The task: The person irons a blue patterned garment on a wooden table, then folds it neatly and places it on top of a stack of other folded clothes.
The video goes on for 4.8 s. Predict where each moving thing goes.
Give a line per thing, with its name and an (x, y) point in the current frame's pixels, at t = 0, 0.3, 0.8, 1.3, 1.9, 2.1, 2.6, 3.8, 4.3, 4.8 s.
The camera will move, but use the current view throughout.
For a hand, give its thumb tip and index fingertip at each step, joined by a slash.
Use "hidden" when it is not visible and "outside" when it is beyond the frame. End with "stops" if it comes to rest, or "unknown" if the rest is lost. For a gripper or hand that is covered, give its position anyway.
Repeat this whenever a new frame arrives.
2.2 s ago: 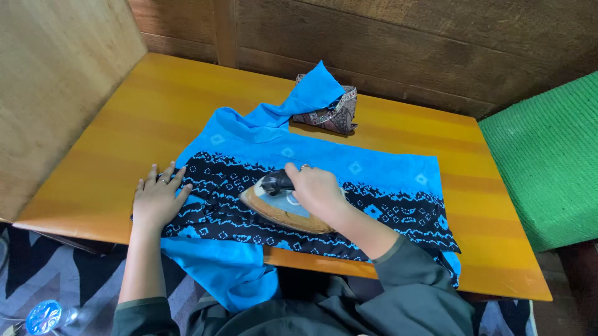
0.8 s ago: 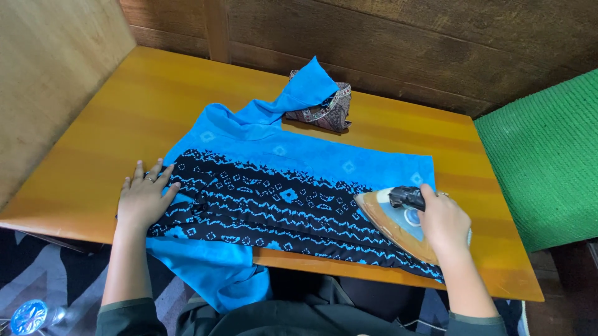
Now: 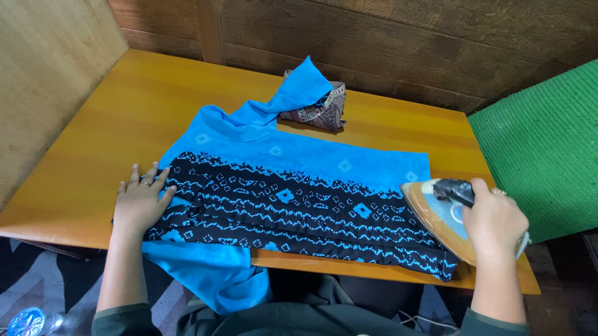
orange and white clothes iron: (448, 215) (388, 191) (267, 192) (242, 180) (238, 152) (244, 151) (246, 151) (287, 168) (316, 160) (342, 166)
right hand: (467, 208)/(475, 191) (403, 186)/(416, 157) (279, 184)/(271, 162) (248, 169)/(242, 146) (248, 125)/(237, 116) (256, 135)/(250, 117) (260, 146)/(259, 120) (306, 163)/(307, 144) (332, 157)/(335, 138) (355, 165)/(361, 145)

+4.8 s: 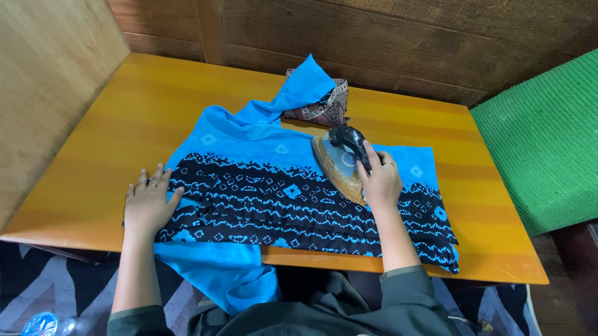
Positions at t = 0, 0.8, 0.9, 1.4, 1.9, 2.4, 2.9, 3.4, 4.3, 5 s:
orange and white clothes iron: (346, 164) (383, 175) (390, 176) (412, 180) (445, 183) (450, 183) (445, 182) (492, 170) (525, 211) (523, 223)
right hand: (359, 162)/(365, 142) (401, 177)/(409, 156) (407, 176)/(415, 157) (430, 183)/(441, 162) (464, 185)/(480, 167) (469, 185)/(491, 167) (463, 170)/(477, 163) (511, 181)/(537, 176) (519, 234)/(550, 247) (509, 245)/(543, 257)

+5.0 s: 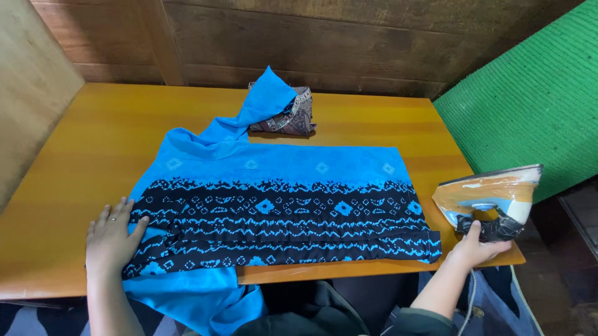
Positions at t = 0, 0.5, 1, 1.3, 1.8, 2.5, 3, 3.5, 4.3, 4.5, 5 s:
blue and black patterned garment: (265, 204) (265, 204) (265, 204) (265, 204) (267, 204) (262, 205) (254, 246) (240, 250) (242, 235) (248, 235) (253, 226)
left hand: (145, 217)/(132, 200) (143, 217)/(131, 200) (145, 216)/(132, 200) (145, 218)/(133, 202) (163, 170)/(143, 172) (120, 151)/(122, 149) (70, 279)/(73, 283) (85, 330)/(85, 329) (60, 227)/(64, 226) (81, 207)/(83, 209) (148, 168)/(147, 172)
right hand: (480, 223)/(511, 230) (477, 224)/(505, 229) (477, 224)/(507, 232) (482, 233)/(498, 237) (354, 197)/(360, 177) (377, 200)/(376, 206) (362, 258)/(357, 254) (250, 177)/(230, 158) (347, 97)/(343, 82) (392, 118)/(382, 124) (343, 142)/(346, 135)

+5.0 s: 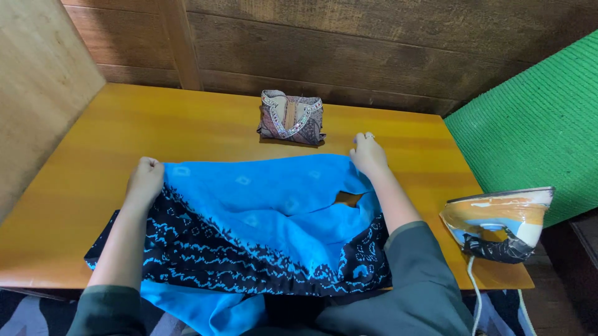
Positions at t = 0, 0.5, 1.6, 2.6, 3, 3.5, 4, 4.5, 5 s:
orange and white clothes iron: (497, 222) (497, 222) (497, 222) (497, 222) (501, 221) (497, 217) (402, 169) (286, 176) (296, 181)
blue and black patterned garment: (257, 229) (258, 228) (265, 233) (271, 230) (272, 232) (272, 232) (261, 230) stops
left hand: (160, 165)/(159, 169) (174, 165)/(170, 167) (250, 230)/(258, 239) (248, 228)/(264, 230) (245, 226)/(265, 222) (245, 221)/(264, 217) (245, 210)/(249, 204) (242, 215)/(241, 208) (241, 217)/(238, 208)
right hand: (352, 151)/(356, 144) (353, 171)/(368, 161) (353, 174)/(367, 160) (479, 185)/(485, 175) (507, 240)/(544, 252) (503, 238)/(530, 247) (423, 169)/(442, 145) (287, 167)/(285, 142) (298, 175)/(292, 153)

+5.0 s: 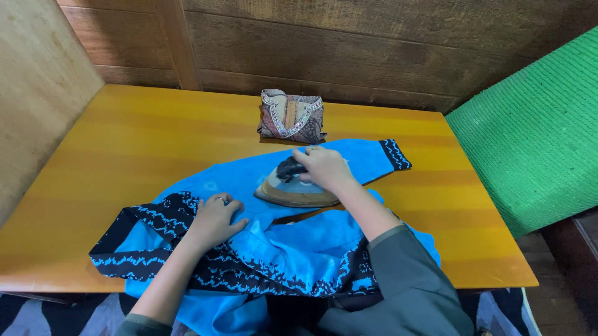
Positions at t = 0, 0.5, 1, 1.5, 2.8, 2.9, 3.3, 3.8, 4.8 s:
orange and white clothes iron: (299, 183) (338, 174) (287, 183) (286, 175) (378, 160) (380, 160) (425, 167) (501, 198) (497, 211)
left hand: (245, 219)/(241, 211) (246, 221)/(242, 211) (246, 221)/(241, 211) (243, 224)/(234, 211) (242, 226)/(235, 211) (242, 226)/(234, 211) (242, 226)/(234, 211) (243, 226)/(232, 209) (176, 202)/(163, 192)
right hand: (301, 176)/(295, 154) (346, 166)/(342, 147) (291, 175)/(290, 156) (290, 165)/(288, 144) (390, 148)/(396, 138) (392, 148)/(400, 138) (442, 158)/(460, 150) (522, 208)/(552, 217) (517, 227)/(542, 242)

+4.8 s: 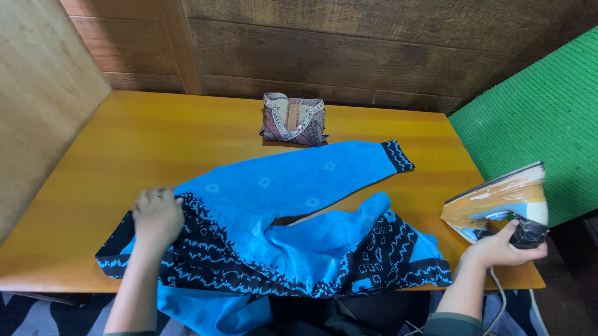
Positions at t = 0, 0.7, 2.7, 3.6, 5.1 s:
orange and white clothes iron: (497, 206) (500, 220) (505, 224) stops
blue and black patterned garment: (263, 234) (262, 231) (269, 107) (273, 200) (323, 242)
left hand: (180, 201)/(167, 192) (162, 207)/(147, 206) unknown
right hand: (518, 223)/(542, 237) (496, 244)/(529, 260) (419, 110)/(432, 92) (292, 187)/(273, 170) (438, 286)/(435, 278)

